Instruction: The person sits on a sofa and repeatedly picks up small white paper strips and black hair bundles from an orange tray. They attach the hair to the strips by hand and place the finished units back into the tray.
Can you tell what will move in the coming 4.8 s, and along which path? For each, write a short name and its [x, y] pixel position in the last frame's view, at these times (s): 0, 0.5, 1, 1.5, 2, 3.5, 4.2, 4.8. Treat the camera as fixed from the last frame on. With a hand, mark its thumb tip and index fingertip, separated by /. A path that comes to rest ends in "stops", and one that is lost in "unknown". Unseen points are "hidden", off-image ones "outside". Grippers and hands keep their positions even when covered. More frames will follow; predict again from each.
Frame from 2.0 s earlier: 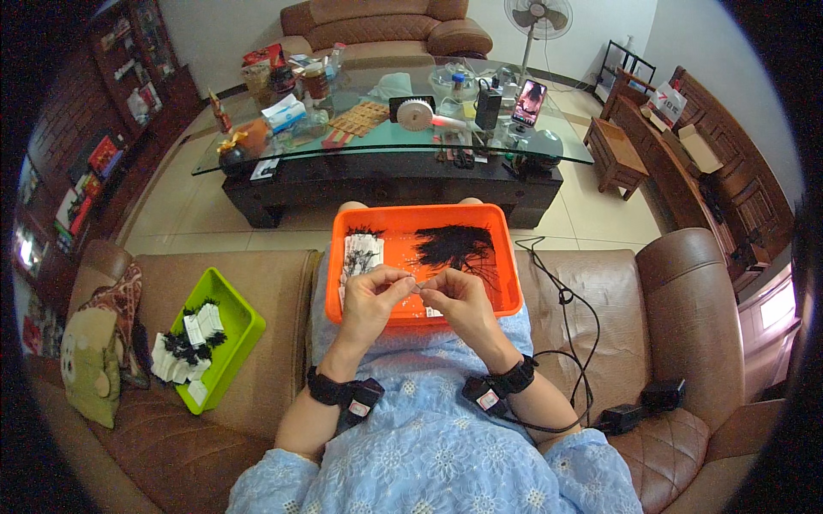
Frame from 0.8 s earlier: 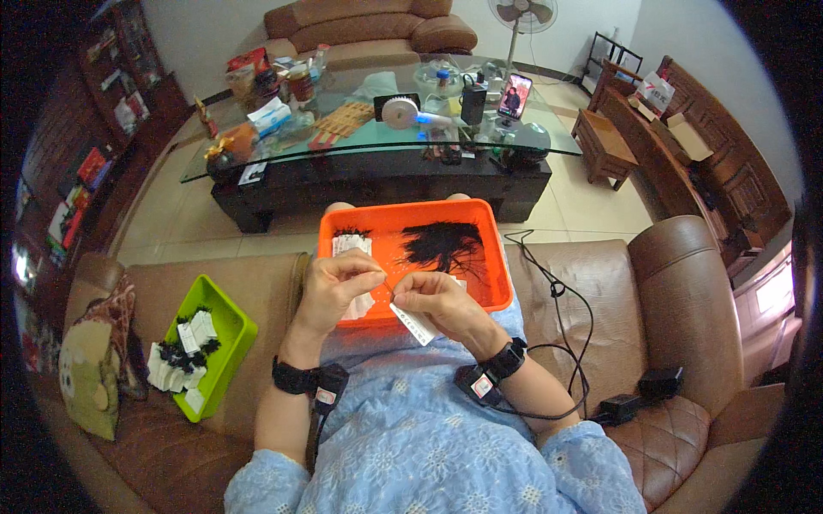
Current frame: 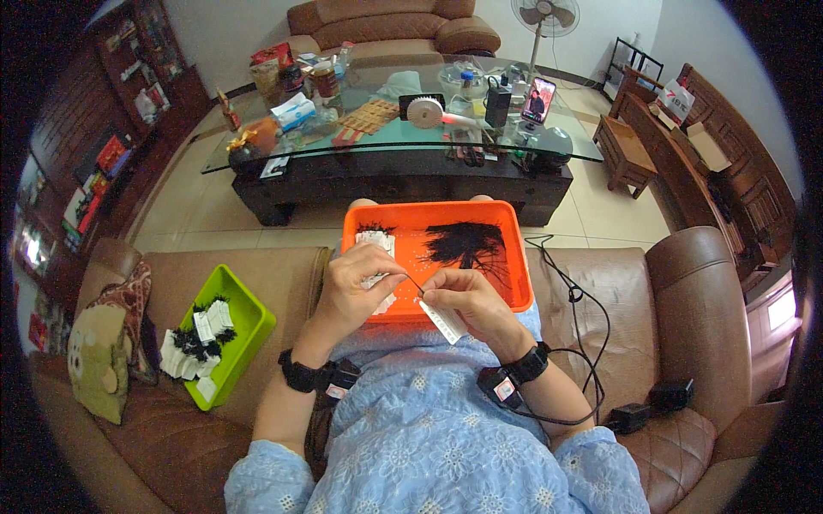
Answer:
white paper tag: [444, 321] [438, 307] [435, 311] [437, 308] [432, 309] [412, 323] [421, 326] [422, 324]
left hand: [398, 280]/[399, 273] [413, 291]/[415, 289] [412, 291]/[413, 291] [411, 286]/[415, 288] [417, 289]/[419, 288] [415, 294]/[409, 272] [423, 297]/[415, 268] [423, 299]/[417, 269]
right hand: [429, 293]/[425, 294] [431, 292]/[427, 286] [426, 294]/[426, 280] [428, 286]/[428, 290] [426, 286]/[424, 289] [436, 279]/[438, 280] [429, 293]/[432, 291] [427, 290]/[430, 289]

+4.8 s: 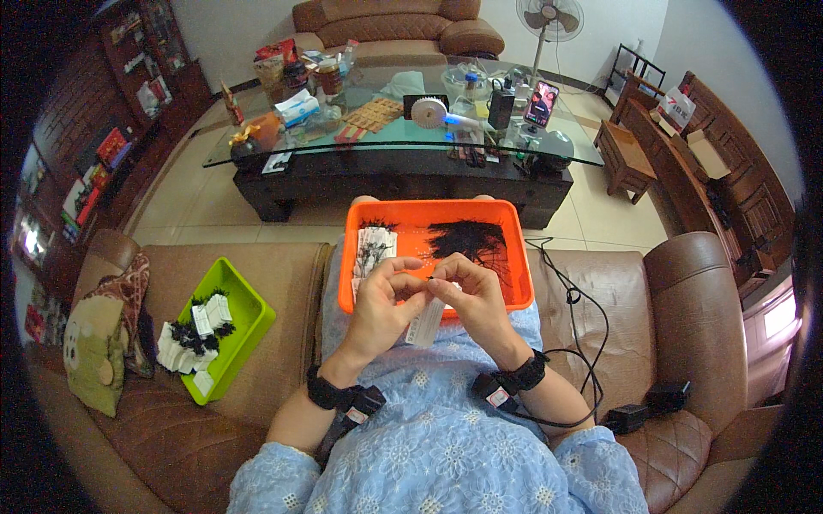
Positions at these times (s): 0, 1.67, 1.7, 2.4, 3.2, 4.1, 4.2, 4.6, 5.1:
white paper tag: [426, 320] [432, 310] [432, 309] [372, 270] hidden hidden hidden hidden hidden
left hand: [427, 295]/[421, 265] [410, 279]/[407, 270] [410, 277]/[407, 266] [340, 267]/[341, 263] [447, 333]/[442, 312] [443, 304]/[438, 291] [438, 272]/[433, 266] [438, 272]/[431, 264] [428, 280]/[428, 260]
right hand: [431, 285]/[434, 285] [419, 286]/[421, 291] [419, 285]/[421, 291] [364, 248]/[361, 254] [464, 227]/[462, 234] [468, 208]/[465, 217] [471, 212]/[468, 220] [486, 215]/[480, 222] [477, 260]/[469, 255]

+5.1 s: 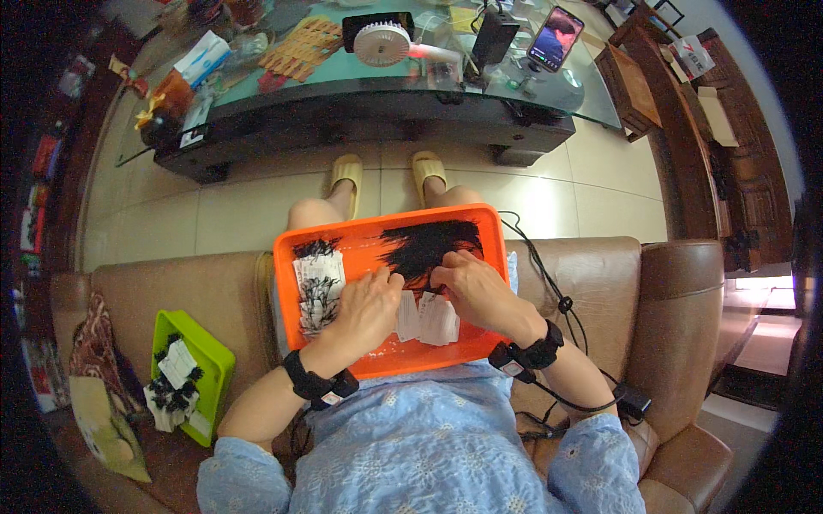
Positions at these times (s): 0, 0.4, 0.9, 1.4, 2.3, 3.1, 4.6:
white paper tag: hidden hidden [389, 293] [389, 281] [393, 286] [395, 276] [390, 291]
thin black string: hidden hidden [442, 277] [401, 284] [396, 290] hidden [379, 299]
left hand: [390, 311]/[389, 288] [385, 304]/[382, 291] [376, 283]/[372, 269] [376, 281]/[368, 268] [378, 285]/[374, 277] [375, 276]/[376, 270] [367, 286]/[371, 285]
right hand: [450, 291]/[441, 284] [448, 288]/[447, 285] [446, 273]/[449, 273] [405, 289]/[409, 290] [400, 293]/[404, 295] [408, 293]/[403, 285] [390, 300]/[396, 298]

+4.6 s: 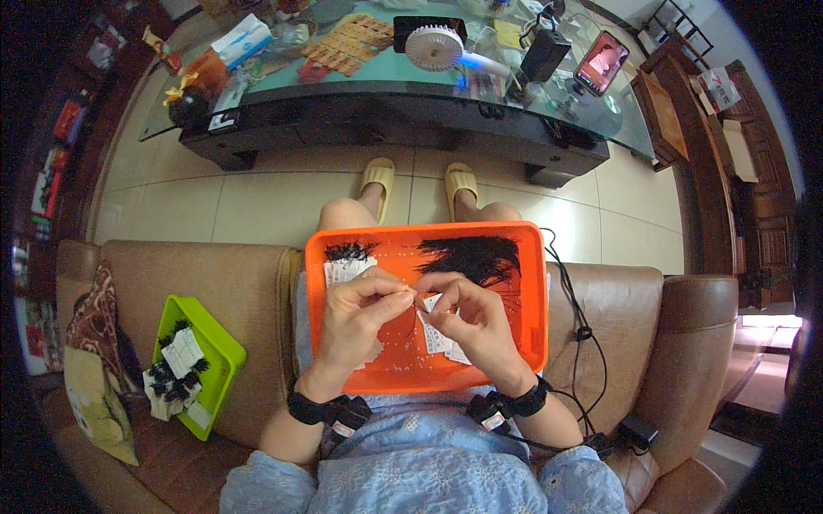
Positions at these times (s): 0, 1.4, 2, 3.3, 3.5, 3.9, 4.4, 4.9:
white paper tag: [431, 305] [438, 352] [444, 354] [438, 336] [436, 334] [439, 347] [439, 341] [426, 339]
left hand: [407, 298]/[411, 297] [386, 304]/[384, 298] [397, 313]/[403, 300] [415, 313]/[416, 309] [412, 311]/[414, 306] [418, 312]/[417, 309] [414, 315]/[413, 309] [415, 311]/[419, 301]
right hand: [430, 314]/[435, 313] [420, 321]/[416, 321] [429, 319]/[427, 320] [428, 315]/[426, 306] [428, 311]/[433, 306] [430, 315]/[428, 315] [429, 315]/[428, 318] [435, 325]/[437, 318]

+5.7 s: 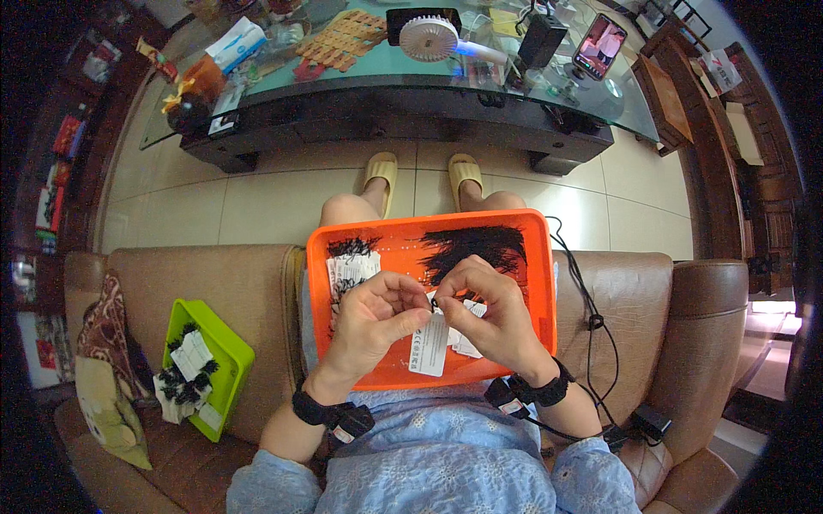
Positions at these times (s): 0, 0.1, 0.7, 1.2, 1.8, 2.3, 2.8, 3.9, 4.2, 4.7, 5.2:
white paper tag: [428, 344] [423, 345] [427, 351] [371, 348] [366, 351] stops
white paper tag: hidden hidden hidden hidden [436, 307] [378, 311] [371, 304] [365, 280] [363, 281] [394, 286] [412, 292]
thin black string: [433, 303] [433, 303] [430, 308] [378, 320] hidden hidden hidden hidden hidden hidden hidden
left hand: [423, 312]/[421, 288] [421, 313]/[416, 285] [427, 323]/[418, 291] [373, 329]/[363, 304] [430, 312]/[423, 291] [361, 300]/[356, 286] [348, 297]/[343, 288] [347, 272]/[342, 260] [344, 272]/[340, 262] [380, 282]/[372, 265] [403, 302]/[392, 284]
right hand: [445, 304]/[447, 302] [445, 303]/[447, 301] [431, 318]/[436, 312] [441, 299]/[440, 298] [472, 288]/[471, 284] [440, 290]/[442, 285] [427, 296]/[428, 294] [430, 297]/[434, 294] [422, 300]/[421, 292] [417, 310]/[426, 299] [419, 301]/[420, 275]

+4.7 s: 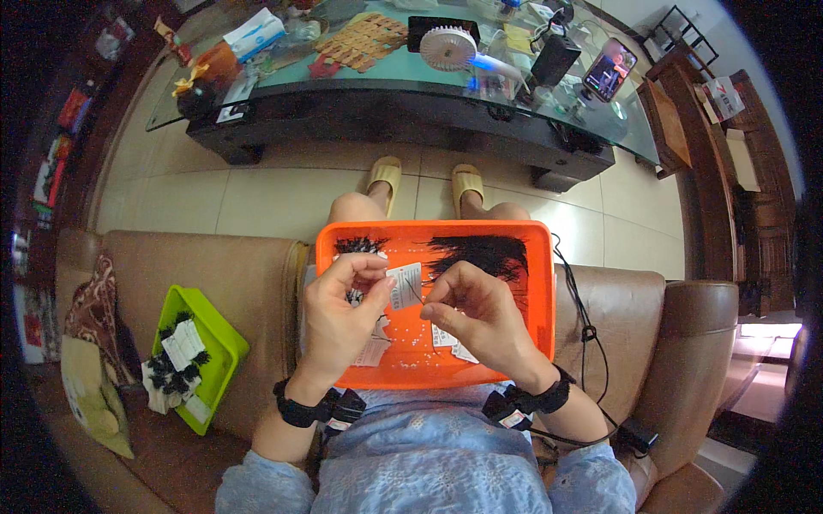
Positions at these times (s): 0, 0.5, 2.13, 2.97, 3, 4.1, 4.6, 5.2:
white paper tag: [404, 285] [422, 293] [445, 315] [442, 339] [442, 339] [460, 328] [439, 336] [440, 332]
thin black string: [415, 293] [417, 280] [418, 293] [412, 297] [414, 301] [417, 302] [419, 314] [422, 292]
left hand: [390, 281]/[383, 263] [412, 302]/[403, 284] [412, 300]/[413, 309] [389, 291]/[392, 280] [386, 293]/[391, 280] [411, 313]/[409, 311] [411, 325]/[411, 321] [408, 301]/[408, 298]
right hand: [425, 310]/[435, 300] [428, 301]/[431, 276] [423, 309]/[429, 306] [426, 315]/[425, 315] [427, 316]/[427, 316] [433, 314]/[430, 305] [424, 323]/[419, 314] [437, 302]/[426, 291]

